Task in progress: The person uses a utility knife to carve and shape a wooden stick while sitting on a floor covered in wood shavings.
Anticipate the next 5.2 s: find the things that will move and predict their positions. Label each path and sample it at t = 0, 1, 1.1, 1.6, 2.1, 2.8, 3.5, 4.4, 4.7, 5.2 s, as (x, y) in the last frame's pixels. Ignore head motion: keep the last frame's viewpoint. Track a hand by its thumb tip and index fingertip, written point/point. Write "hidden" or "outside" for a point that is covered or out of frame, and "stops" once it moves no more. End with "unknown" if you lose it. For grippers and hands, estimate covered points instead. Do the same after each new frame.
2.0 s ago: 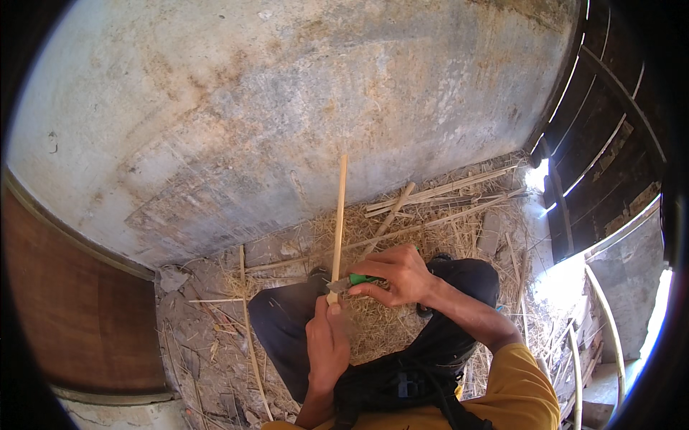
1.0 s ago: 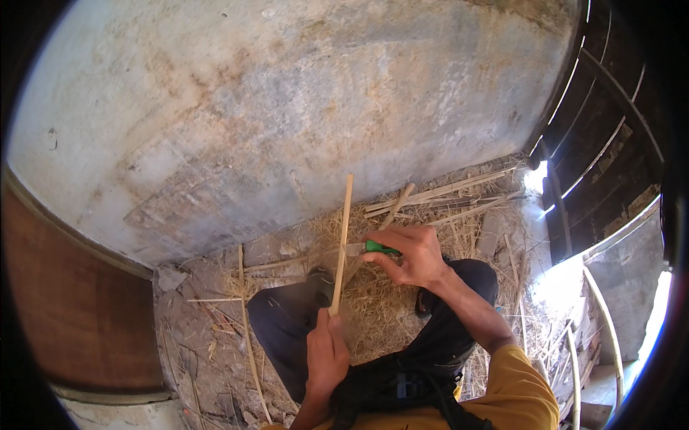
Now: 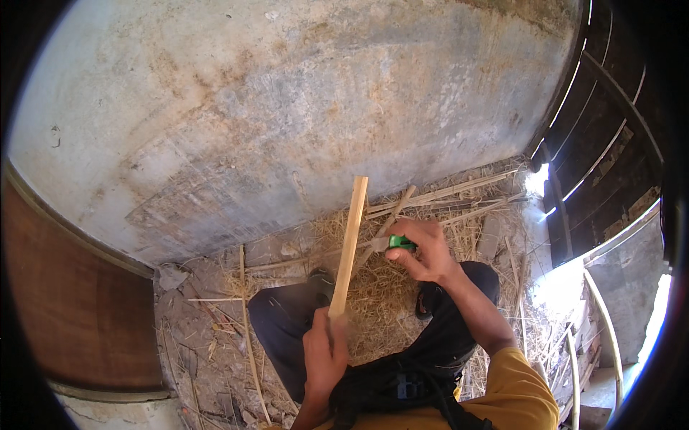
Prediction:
flat wooden stick: (346, 267) (349, 257) (348, 257) (347, 259) (357, 276) (346, 269) (346, 260) (360, 286) (357, 286) (351, 278)
green utility knife: (396, 242) (370, 270) (370, 270) (369, 269) (406, 214) (392, 245) (366, 280) (409, 203) (424, 191) (382, 236)
left hand: (341, 322)/(338, 314) (344, 316)/(343, 314) (343, 316)/(342, 315) (342, 316)/(342, 317) (347, 329)/(348, 333) (346, 321)/(342, 317) (347, 318)/(344, 311) (355, 339)/(353, 337) (352, 337)/(349, 335) (344, 320)/(341, 317)
right hand: (383, 256)/(387, 238) (362, 282)/(364, 261) (361, 282)/(364, 260) (360, 280)/(366, 259) (393, 218)/(397, 209) (378, 258)/(385, 242) (357, 294)/(363, 271) (395, 211)/(399, 205) (417, 196)/(416, 200) (377, 248)/(377, 228)

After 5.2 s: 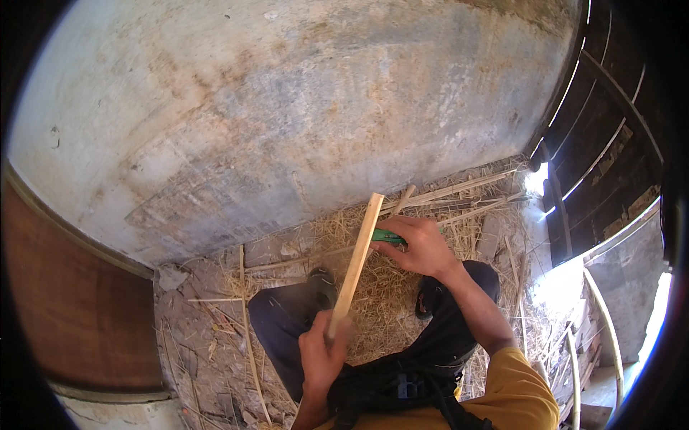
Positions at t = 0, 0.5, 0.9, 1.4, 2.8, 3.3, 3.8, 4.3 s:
flat wooden stick: (352, 277) (333, 275) (337, 270) (340, 268) (356, 268) (379, 261) (385, 258) (391, 254)
green utility knife: (382, 235) (394, 223) (375, 249) (372, 254) (377, 260) (412, 217) stops
left hand: (344, 319)/(341, 317) (331, 315)/(328, 314) (335, 314)/(332, 311) (334, 314)/(334, 307) (363, 319)/(357, 296) (352, 352)/(363, 335) (352, 350)/(365, 335) (351, 358)/(356, 345)
right hand: (377, 247)/(377, 227) (383, 235)/(388, 215) (370, 260)/(371, 241) (365, 266)/(365, 246) (356, 272)/(354, 265) (392, 219)/(377, 217) (395, 220)/(379, 219) (393, 227)/(379, 220)

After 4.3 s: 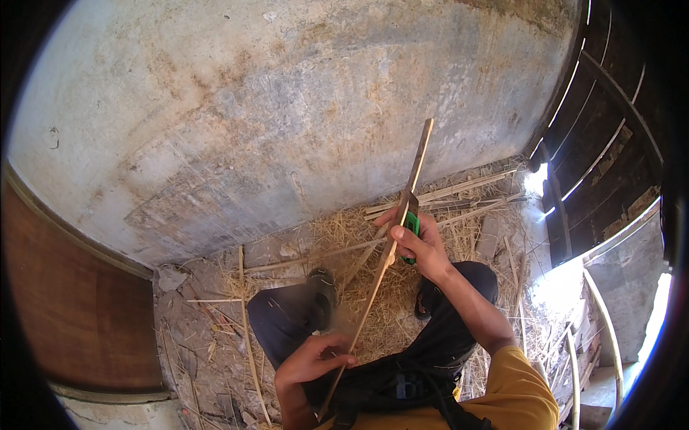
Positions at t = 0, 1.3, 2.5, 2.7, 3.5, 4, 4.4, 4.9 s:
flat wooden stick: (389, 256) (374, 244) (345, 242) (345, 242) (369, 270) (342, 255) (341, 251) (339, 249)
green utility knife: (411, 224) (390, 245) (367, 267) (367, 266) (438, 189) (378, 247) (366, 264) (365, 266)
left hand: (349, 359)/(354, 347) (356, 296)/(375, 306) (340, 298)/(341, 305) (340, 297)/(340, 305) (353, 328)/(353, 331) (332, 308)/(343, 321) (330, 306)/(342, 317) (332, 305)/(337, 319)
right hand: (390, 228)/(377, 222) (385, 250)/(371, 240) (357, 278)/(363, 260) (358, 277)/(364, 259) (422, 186)/(424, 187) (369, 258)/(374, 241) (360, 279)/(364, 258) (358, 280)/(361, 260)

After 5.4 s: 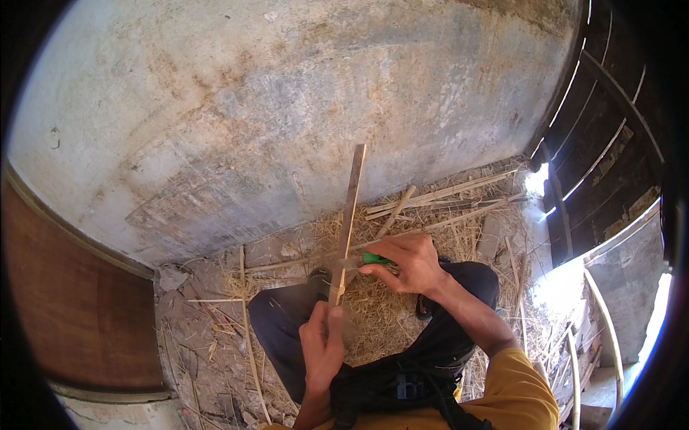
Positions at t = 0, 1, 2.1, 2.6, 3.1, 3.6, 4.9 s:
flat wooden stick: (342, 249) (350, 266) (352, 269) (354, 275) (354, 289) stops
green utility knife: (372, 259) (396, 226) (391, 236) (401, 225) (418, 214) (393, 242) (404, 225)
left hand: (337, 307)/(339, 318) (340, 321)/(340, 331) (351, 297)/(347, 278) (355, 306)/(354, 288) (346, 314)/(361, 299) (345, 313)/(353, 294) (352, 317)/(352, 300)
right hand: (364, 270)/(370, 251) (384, 235)/(391, 220) (380, 247)/(389, 228) (388, 233)/(397, 218) (403, 218)/(407, 210) (381, 253)/(387, 236) (389, 234)/(397, 217)

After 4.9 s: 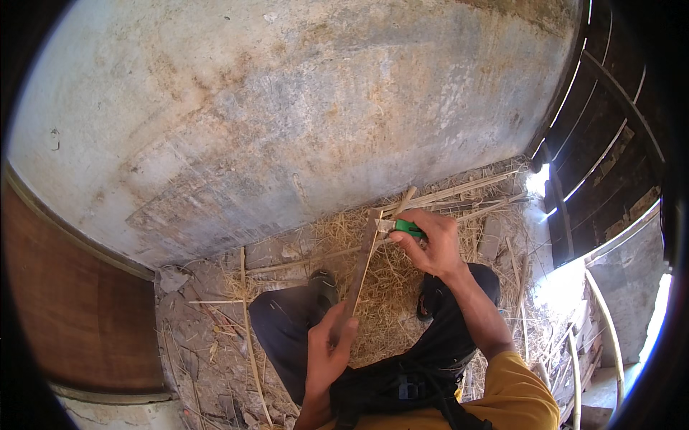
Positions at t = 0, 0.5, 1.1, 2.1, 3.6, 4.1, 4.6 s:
flat wooden stick: (354, 290) (353, 288) (350, 289) (342, 297) (342, 284) (340, 282) (342, 289)
green utility knife: (405, 227) (406, 222) (406, 225) (402, 222) (366, 283) (364, 276) (384, 240)
left hand: (353, 320)/(353, 302) (352, 317)/(351, 301) (351, 315)/(350, 301) (333, 323)/(350, 311) (337, 314)/(344, 297) stops
right hand: (390, 237)/(398, 220) (391, 231)/(400, 217) (391, 234)/(396, 216) (389, 228)/(393, 215) (362, 296)/(354, 270) (361, 288)/(356, 265) (376, 251)/(378, 227)

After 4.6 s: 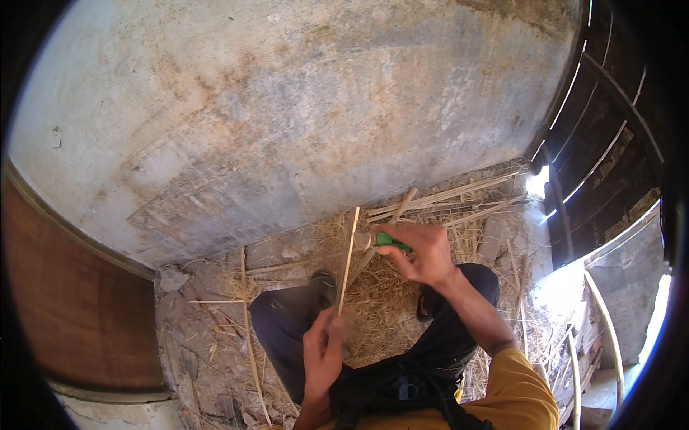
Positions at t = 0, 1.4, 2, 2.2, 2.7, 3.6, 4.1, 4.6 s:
flat wooden stick: (343, 288) (349, 300) (358, 304) (349, 299) (336, 289) stops
green utility knife: (384, 240) (415, 206) (407, 234) (397, 234) (368, 269) (363, 282) (360, 287) (359, 289)
left hand: (339, 318)/(348, 310) (335, 327)/(358, 323) (349, 320)/(369, 317) (344, 316)/(364, 317) (333, 303)/(353, 306) (332, 298)/(349, 315) stops
right hand: (377, 251)/(379, 227) (407, 213)/(400, 207) (383, 245)/(382, 231) (382, 249)/(382, 231) (367, 280)/(364, 261) (362, 295)/(359, 274) (359, 300)/(356, 279) (358, 299)/(355, 280)

